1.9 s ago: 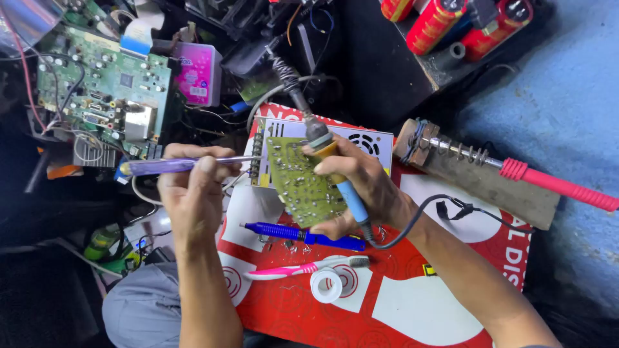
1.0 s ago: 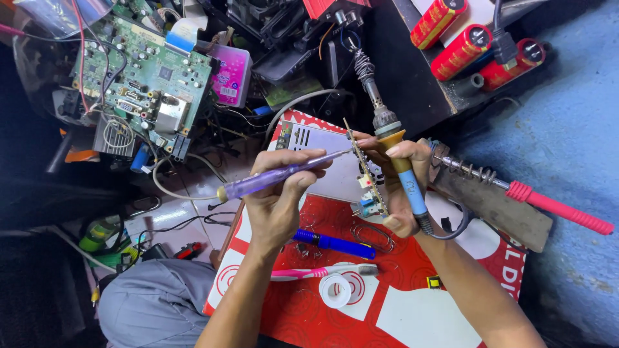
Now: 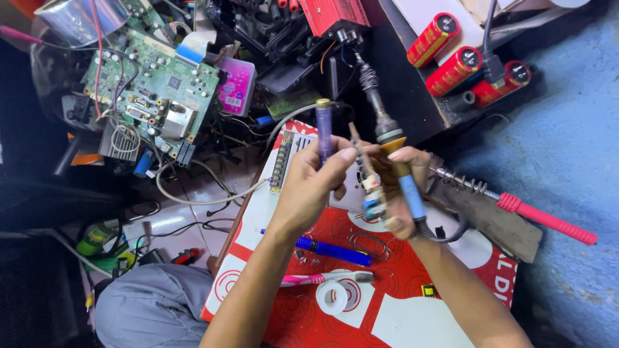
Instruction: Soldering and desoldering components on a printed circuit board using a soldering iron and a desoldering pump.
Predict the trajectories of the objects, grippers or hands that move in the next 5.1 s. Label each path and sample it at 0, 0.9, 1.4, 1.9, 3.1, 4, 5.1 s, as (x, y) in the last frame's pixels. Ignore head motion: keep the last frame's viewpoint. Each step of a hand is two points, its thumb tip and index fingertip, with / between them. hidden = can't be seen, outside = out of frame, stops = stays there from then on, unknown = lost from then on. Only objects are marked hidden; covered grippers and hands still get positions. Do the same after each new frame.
purple-handled tester screwdriver: (325, 138) (239, 192) (286, 182) (302, 147) (237, 196) (306, 248) (279, 295)
small green and tan circuit board: (368, 176) (347, 208) (369, 196) (378, 185) (342, 209) (336, 184) (310, 185)
soldering iron with blue and orange handle: (393, 144) (361, 172) (382, 155) (389, 147) (352, 170) (403, 144) (319, 141)
left hand: (353, 151)/(353, 150) (257, 199)/(264, 182) (318, 181)/(305, 164) (344, 148)/(301, 138) (260, 194)/(247, 191) (298, 230)/(313, 217) (297, 284)/(279, 253)
right hand: (380, 234)/(389, 158) (352, 251)/(357, 194) (374, 241)/(378, 176) (388, 227)/(394, 160) (356, 252)/(348, 190) (403, 199)/(390, 158) (298, 195)/(316, 159)

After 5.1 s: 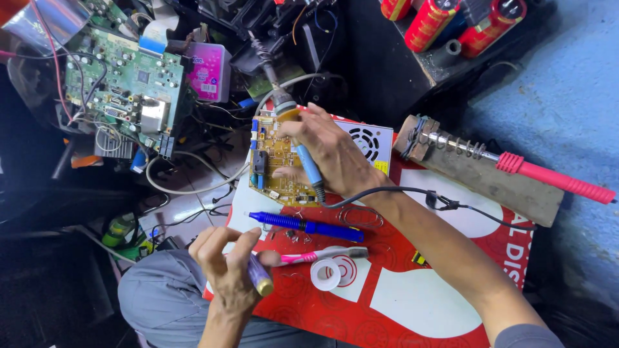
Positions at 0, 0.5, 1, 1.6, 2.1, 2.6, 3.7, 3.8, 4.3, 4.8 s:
purple-handled tester screwdriver: (256, 272) (274, 271) (292, 255) (291, 232) (290, 225) stops
soldering iron with blue and orange handle: (287, 114) (294, 110) stops
left hand: (274, 261)/(255, 231) (316, 326)/(285, 245) (299, 268)/(298, 235) (288, 275)/(288, 236) (285, 261)/(285, 230) (284, 258)/(286, 229) (280, 252)/(286, 229) stops
right hand: (274, 173)/(284, 134) (278, 165)/(286, 129) stops

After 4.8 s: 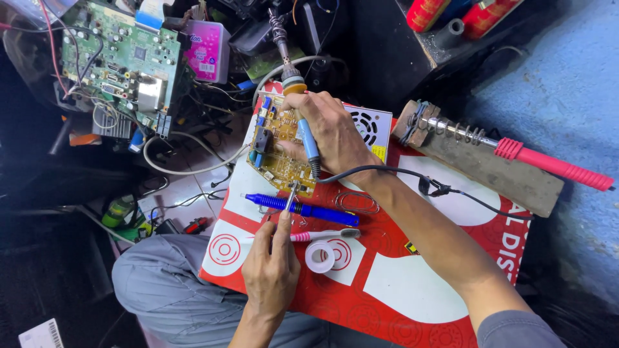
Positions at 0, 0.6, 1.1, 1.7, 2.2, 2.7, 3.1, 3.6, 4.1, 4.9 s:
purple-handled tester screwdriver: (289, 206) (281, 210) (284, 207) (287, 203) (289, 203) (289, 204) (291, 198) (286, 214) (277, 218) (278, 184)
left hand: (278, 238)/(284, 213) (277, 238)/(275, 218) (276, 236)/(278, 212) (279, 239)/(280, 208) (273, 238)/(283, 211) (285, 230)/(283, 209) (288, 228)/(285, 206) (286, 231)/(278, 208) (280, 237)/(269, 219) (284, 182)/(285, 182)

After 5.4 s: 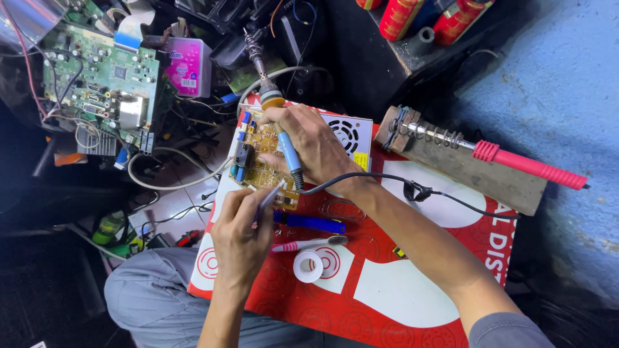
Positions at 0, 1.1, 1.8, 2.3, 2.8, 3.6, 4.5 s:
purple-handled tester screwdriver: (265, 203) (218, 214) (236, 209) (251, 201) (253, 204) (213, 218) (204, 144)
small green and tan circuit board: (266, 159) (258, 158) (261, 159) (259, 161) (257, 166) (250, 183) (250, 151)
soldering iron with blue and orange handle: (273, 103) (299, 93) (300, 95) (298, 95) (297, 97) (284, 125) (271, 118)
left hand: (271, 200)/(271, 189) (242, 205)/(244, 195) (263, 202)/(275, 195) (278, 193)/(290, 184) (290, 197)/(290, 192) (230, 219)/(235, 219) (221, 141)/(224, 144)
right hand: (260, 156)/(259, 117) (276, 162)/(296, 111) (282, 177)/(296, 115) (290, 166)/(298, 111) (287, 173)/(297, 113) (264, 208)/(279, 146) (250, 179)/(264, 138)

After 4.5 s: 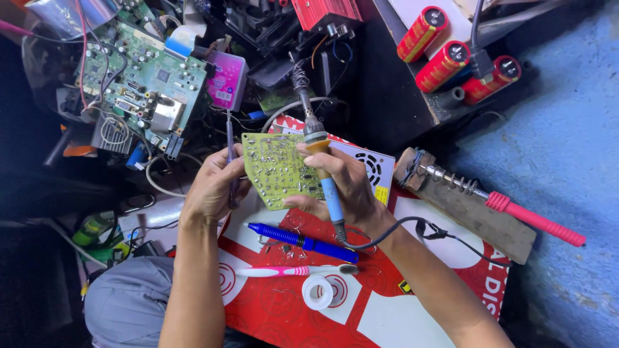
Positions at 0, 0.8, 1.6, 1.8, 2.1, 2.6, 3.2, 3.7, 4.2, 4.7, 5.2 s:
purple-handled tester screwdriver: (231, 158) (231, 158) (242, 156) (261, 118) (254, 131) (251, 137) stops
small green and tan circuit board: (282, 171) (282, 172) (289, 170) (306, 153) (299, 153) (298, 157) (296, 159) stops
soldering iron with blue and orange handle: (317, 145) (312, 146) (309, 164) (336, 146) (323, 147) (322, 153) (318, 154) (317, 154) (319, 157) (316, 156) (313, 157)
left hand: (249, 157)/(250, 160) (252, 158)/(253, 161) (271, 159)/(273, 160) (294, 132)/(293, 133) (284, 135)/(287, 135) (285, 140)/(285, 137) (283, 142)/(283, 144) (284, 144)/(283, 146) (285, 144)/(282, 147) (280, 139)/(281, 139) (280, 148)/(280, 146)
right hand: (285, 200)/(308, 162) (282, 201)/(303, 162) (278, 224)/(293, 186) (286, 204)/(317, 164) (285, 203)/(312, 163) (286, 204)/(309, 171) (285, 206)/(304, 173) (285, 206)/(301, 172) (285, 207)/(301, 175) stops

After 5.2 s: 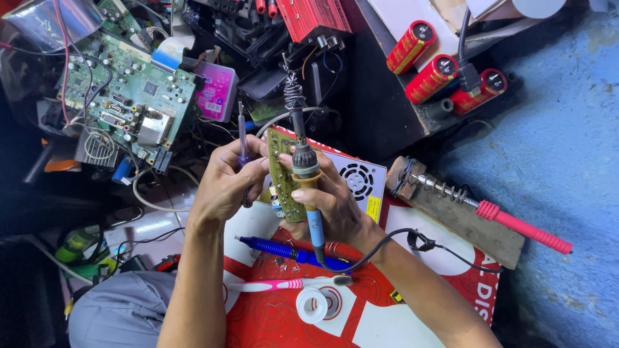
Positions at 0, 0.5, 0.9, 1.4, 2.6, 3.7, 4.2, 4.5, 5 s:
purple-handled tester screwdriver: (244, 154) (245, 153) (241, 151) (239, 152) (240, 151) (240, 153) (230, 153) stops
soldering iron with blue and orange handle: (306, 173) (322, 153) (311, 159) (309, 160) (308, 165) (305, 168) (308, 166) (349, 150) (367, 140)
left hand: (272, 162)/(271, 161) (266, 161)/(269, 159) (268, 154)/(269, 155) (272, 151)/(270, 153) (269, 152)/(271, 151) (270, 155)/(270, 156) (254, 156)/(256, 155) stops
right hand: (278, 223)/(290, 193) (275, 227)/(309, 174) (272, 216)/(299, 179) (275, 217)/(298, 180) (278, 216)/(296, 184) (278, 218)/(291, 187) (285, 234)/(293, 188) (377, 191)/(365, 151) (406, 162)/(382, 135)

